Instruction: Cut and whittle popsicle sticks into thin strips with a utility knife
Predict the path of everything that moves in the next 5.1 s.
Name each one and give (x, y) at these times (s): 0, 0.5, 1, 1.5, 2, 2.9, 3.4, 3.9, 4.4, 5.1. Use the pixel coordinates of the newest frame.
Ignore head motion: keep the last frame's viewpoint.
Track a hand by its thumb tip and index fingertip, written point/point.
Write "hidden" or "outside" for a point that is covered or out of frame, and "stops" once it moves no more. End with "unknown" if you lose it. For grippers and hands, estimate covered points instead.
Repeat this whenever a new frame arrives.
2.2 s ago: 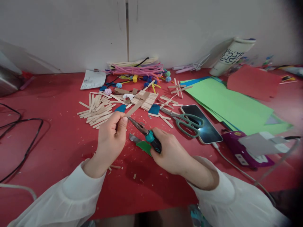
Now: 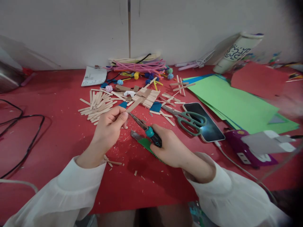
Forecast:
teal-handled needle-nose pliers: (148, 131) (148, 129) (154, 118) (154, 111) (156, 116) (156, 116) (156, 116) (157, 115) (155, 120) (157, 120)
wooden popsicle stick: (127, 111) (127, 110) (145, 90) (145, 80) (150, 89) (151, 88) (148, 89) (146, 90) (140, 94) (141, 95)
left hand: (126, 114)/(125, 123) (126, 113)/(126, 120) (141, 93)/(136, 105) (140, 85)/(135, 97) (144, 91)/(140, 101) (143, 91)/(138, 100) (142, 93)/(137, 100) (142, 94)/(140, 100) (143, 92)/(141, 100) (144, 94)/(143, 99)
right hand: (152, 144)/(155, 140) (150, 142)/(152, 137) (153, 131)/(153, 126) (150, 117)/(153, 119) (152, 120)/(159, 123) (151, 121)/(158, 124) (152, 121)/(157, 123) (155, 122)/(159, 120) (153, 126)/(158, 125) (155, 124)/(159, 125)

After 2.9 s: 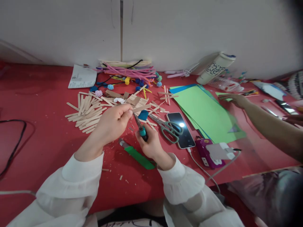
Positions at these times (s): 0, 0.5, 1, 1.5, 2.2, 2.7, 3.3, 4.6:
wooden popsicle stick: (138, 110) (135, 108) (134, 108) (128, 111) stops
left hand: (131, 112)/(125, 120) (130, 111)/(125, 118) (130, 111)/(128, 117) (131, 110)/(129, 116) (132, 112)/(130, 114) (131, 110)/(131, 113) (130, 111)/(130, 114) (130, 112)/(129, 116)

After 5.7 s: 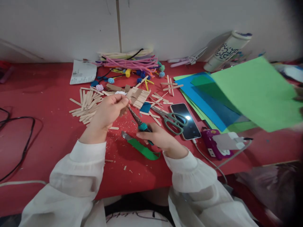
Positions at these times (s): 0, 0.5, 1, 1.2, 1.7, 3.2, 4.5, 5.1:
teal-handled needle-nose pliers: (142, 125) (152, 129) (151, 134) stops
green utility knife: (140, 147) (140, 147) (140, 147) (140, 147) (141, 149) (149, 156) (145, 161) (138, 156)
wooden popsicle stick: (127, 101) (118, 99) (133, 120) (137, 120) (124, 123) (131, 138) stops
left hand: (126, 99)/(127, 104) (120, 101)/(124, 97) (138, 115)/(138, 116) (139, 121)/(136, 123) (118, 126)/(119, 125) (124, 141)/(124, 143) (125, 140)/(125, 145) (126, 139)/(127, 144)
right hand: (136, 134)/(141, 136) (155, 134)/(155, 130) (146, 115)/(142, 114) (144, 116)/(143, 118) (143, 153)/(138, 141) (145, 158)/(141, 143) (143, 159)/(140, 146) (142, 163)/(138, 147)

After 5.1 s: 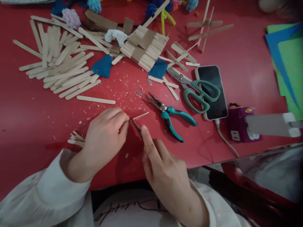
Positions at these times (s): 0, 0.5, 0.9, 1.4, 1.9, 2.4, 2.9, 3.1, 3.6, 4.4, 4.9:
green utility knife: (144, 142) (145, 144) (159, 152) (152, 150) (156, 152) (156, 152) (155, 152) (151, 150) (148, 148) (212, 103) hidden
wooden popsicle stick: (134, 119) (136, 120) (135, 119) (136, 119) (136, 119) (137, 120) (137, 120) (137, 120) (137, 119) (140, 115) (140, 96)
left hand: (125, 120)/(127, 127) (125, 120)/(127, 127) (126, 120)/(126, 131) (126, 120)/(126, 129) (126, 120)/(127, 128) (128, 120)/(129, 127) (128, 120)/(129, 127) (128, 120)/(129, 127) (128, 120)/(128, 127) (133, 120)/(131, 120) (137, 84)/(131, 110)
right hand: (151, 153)/(145, 131) (150, 151)/(144, 130) (157, 153)/(151, 129) (154, 151)/(148, 130) (154, 150)/(149, 130) (154, 150)/(148, 129) (153, 152)/(149, 130) (154, 153)/(149, 132) (153, 153)/(148, 131) (178, 106)/(181, 107) (172, 72)/(170, 69)

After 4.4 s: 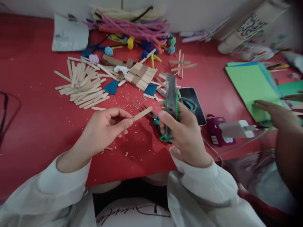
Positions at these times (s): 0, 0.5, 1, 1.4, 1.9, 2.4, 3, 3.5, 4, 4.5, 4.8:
green utility knife: (171, 108) (164, 95) (159, 98) (158, 99) (155, 99) (163, 97) (159, 104) (176, 97) (208, 117) (187, 109) (189, 115)
wooden popsicle stick: (136, 117) (137, 106) (138, 108) (140, 110) (140, 110) (135, 110) (130, 120) (129, 125) (129, 124) (133, 128) (132, 123)
left hand: (132, 121)/(131, 121) (135, 99)/(131, 114) (140, 114)/(138, 114) (137, 113)/(134, 122) (140, 113)/(133, 121) (136, 114)/(134, 111) (123, 124)/(123, 122) (127, 119)/(131, 113) (134, 135)/(128, 108) (134, 142)/(132, 117) (127, 158)/(135, 127)
right hand: (159, 112)/(162, 113) (153, 94)/(154, 91) (146, 102)/(150, 95) (144, 105)/(147, 97) (142, 106)/(146, 99) (149, 101)/(152, 96) (159, 109)/(157, 84) (187, 90)/(179, 79) (199, 102)/(185, 107) (177, 104)/(168, 98) (157, 112)/(159, 109)

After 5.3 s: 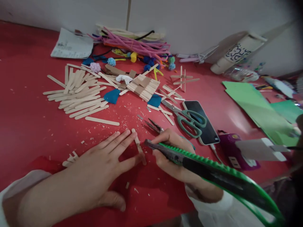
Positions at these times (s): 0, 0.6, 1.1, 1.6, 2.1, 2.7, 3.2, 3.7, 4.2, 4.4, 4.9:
green utility knife: (206, 169) (207, 161) (200, 175) (199, 174) (197, 175) (205, 174) (195, 175) (195, 175) (194, 176) (192, 181) (191, 181)
left hand: (120, 210)/(142, 156) (124, 211)/(145, 159) (121, 212)/(143, 159) (122, 207)/(141, 161) (121, 201)/(139, 162) (119, 202)/(142, 161) (120, 199)/(140, 162) (119, 200)/(140, 162) (122, 195)/(140, 162) (122, 195)/(140, 162) (123, 197)/(140, 162)
right hand: (155, 149)/(155, 147) (153, 148)/(155, 145) (152, 151)/(150, 148) (152, 151)/(148, 149) (150, 152)/(148, 150) (156, 149)/(154, 147) (151, 152)/(149, 149) (150, 153)/(147, 150) (149, 152)/(146, 151) (149, 153)/(145, 153) (150, 155)/(148, 156)

